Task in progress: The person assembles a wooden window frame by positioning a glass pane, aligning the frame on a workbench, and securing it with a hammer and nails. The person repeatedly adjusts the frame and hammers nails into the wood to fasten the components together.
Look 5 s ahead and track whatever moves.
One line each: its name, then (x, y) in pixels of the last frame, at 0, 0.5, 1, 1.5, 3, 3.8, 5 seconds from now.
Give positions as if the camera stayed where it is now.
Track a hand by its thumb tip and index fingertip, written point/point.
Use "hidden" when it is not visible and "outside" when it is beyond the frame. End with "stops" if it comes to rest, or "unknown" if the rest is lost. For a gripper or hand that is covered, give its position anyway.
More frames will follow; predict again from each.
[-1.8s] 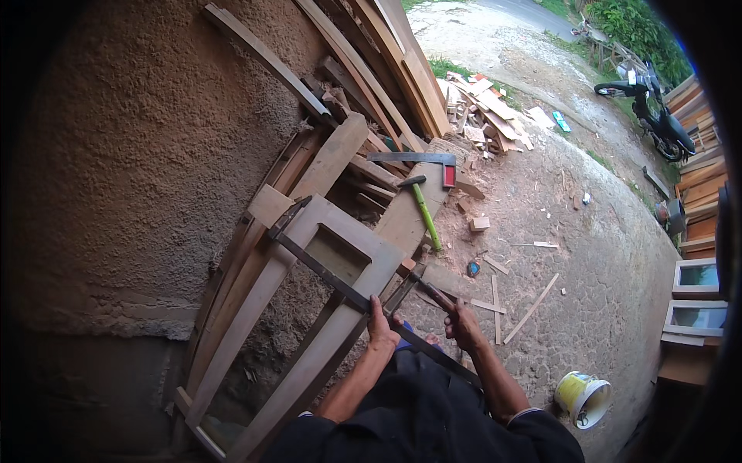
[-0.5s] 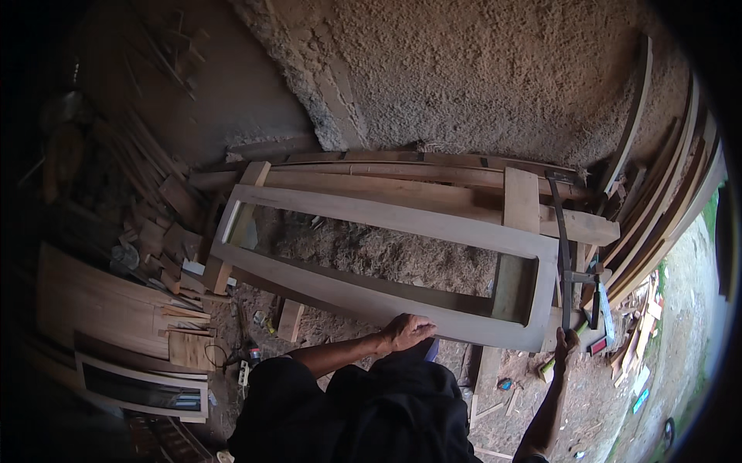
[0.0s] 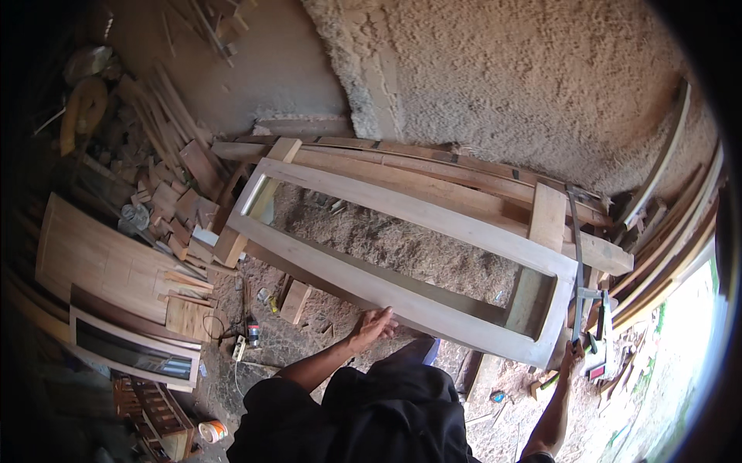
long metal bar clamp: (579, 295) (568, 315) (584, 330) (584, 330) (584, 330) hidden hidden
glazed wooden window frame: (394, 255) (422, 260) (415, 254) (433, 260) outside hidden hidden
left hand: (389, 310)/(392, 317) (374, 290)/(376, 307) (363, 288)/(375, 306) (310, 229)/(328, 237) outside unknown
right hand: (569, 341)/(575, 339) (562, 345)/(568, 338) (504, 275)/(512, 263) (452, 215)/(463, 230) unknown

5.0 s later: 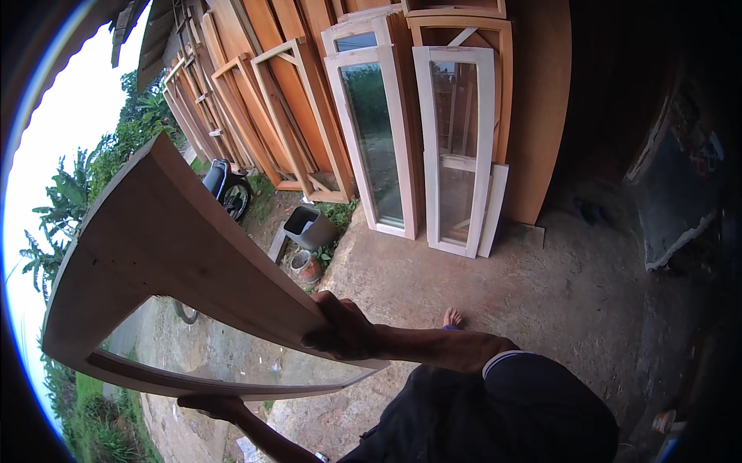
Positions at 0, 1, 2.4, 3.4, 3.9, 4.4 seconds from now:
glazed wooden window frame: (209, 330) (351, 153) (380, 137) (372, 131) stops
glazed wooden window frame: (456, 150) (456, 150) (456, 150) (481, 159) (468, 156) (467, 175)
left hand: (180, 400)/(176, 396) (284, 125)/(294, 125) (335, 107)/(342, 116) (384, 107)/(384, 102) (432, 103)/(425, 100) (423, 126)/(423, 126)
right hand: (299, 340)/(309, 307) (374, 137)/(379, 138) (394, 113)/(407, 116) (483, 106)/(483, 114) (496, 102)/(506, 111) (496, 123)/(503, 127)

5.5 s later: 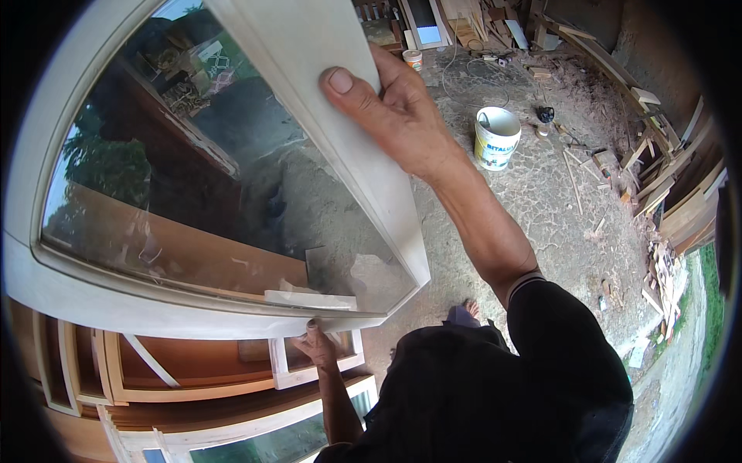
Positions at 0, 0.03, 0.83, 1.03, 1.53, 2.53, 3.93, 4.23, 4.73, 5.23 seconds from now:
glazed wooden window frame: (220, 185) (239, 166) (530, 77) (543, 70) (570, 43) (596, 39) (609, 46) (614, 53) (623, 76) (623, 79)
left hand: (310, 324)/(306, 315) (310, 312)/(306, 304) (427, 126)/(413, 139) (444, 95)/(433, 107) (516, 46)/(498, 54) (552, 27)/(542, 32) (612, 45)/(602, 40) (617, 54)/(609, 48) (616, 63)/(609, 63) (618, 65)/(613, 65)
right hand: (342, 92)/(327, 81) (392, 78)/(369, 66) (554, 128)/(534, 131) (558, 118)/(542, 121) (580, 82)/(564, 82) (601, 64)/(591, 63) (619, 71)/(611, 77) (617, 72)/(609, 75) stops

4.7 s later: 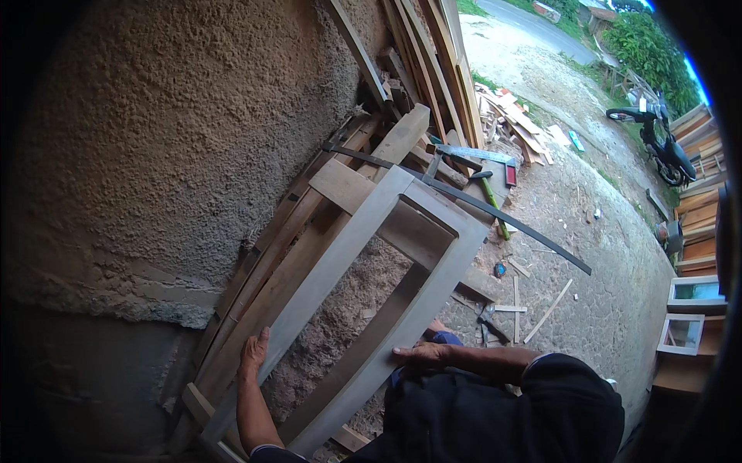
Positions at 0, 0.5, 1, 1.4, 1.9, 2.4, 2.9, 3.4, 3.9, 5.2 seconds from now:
glazed wooden window frame: (348, 313) (357, 308) (366, 297) stops
try square with red handle: (489, 156) (489, 156) (489, 156) (484, 162) (518, 143) (455, 228) stops
left hand: (267, 329)/(259, 341) (265, 321)/(261, 331) (446, 281)/(432, 255) (459, 268)/(441, 238) (461, 267)/(440, 237) (477, 280)/(455, 240) (468, 280)/(461, 244) (468, 278)/(463, 246) stops
right hand: (394, 350)/(388, 362) (385, 349)/(387, 363) (502, 176)/(500, 181) (499, 175)/(514, 170) (528, 172)/(528, 164) (472, 263)/(473, 245) (473, 246)/(466, 240) (470, 249)/(465, 243) (472, 248)/(466, 243) (491, 221)/(495, 229)

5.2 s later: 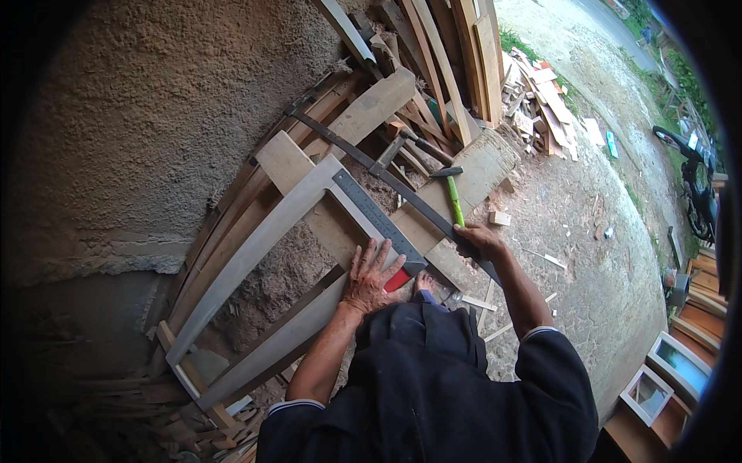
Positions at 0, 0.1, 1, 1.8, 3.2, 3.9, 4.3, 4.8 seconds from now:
hammer with green handle: (456, 205) (459, 203) (411, 198) (394, 195) (398, 192) (488, 192) stops
right hand: (454, 226)/(458, 236) (455, 226)/(459, 233) (420, 214)/(418, 199) (406, 210)/(400, 195) (410, 208)/(408, 191) (480, 206)/(489, 190) (482, 202)/(491, 187) (486, 202)/(496, 183)

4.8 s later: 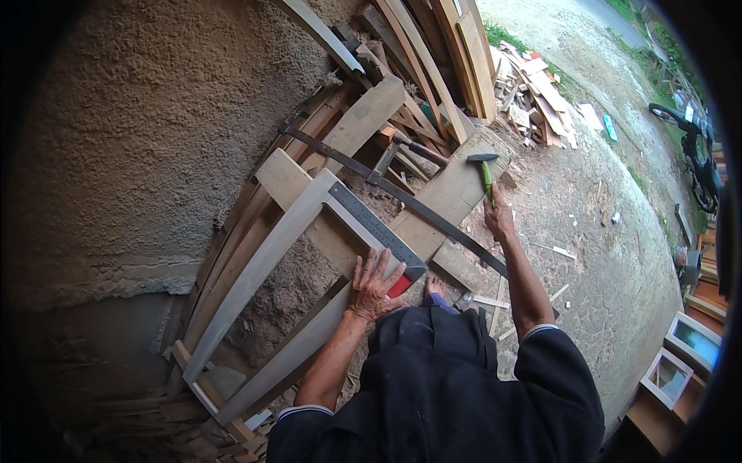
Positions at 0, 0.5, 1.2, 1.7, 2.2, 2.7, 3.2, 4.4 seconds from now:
try square with red handle: (387, 237) (387, 236) (423, 212) (432, 139) (315, 162) (210, 245) (236, 240) (226, 245)
right hand: (486, 200)/(494, 180) (484, 198)/(497, 177) (447, 240)/(444, 231) (460, 159)/(454, 154) (354, 175)/(349, 169) (241, 244)/(241, 237) (249, 240)/(256, 231) (458, 235)/(472, 230)

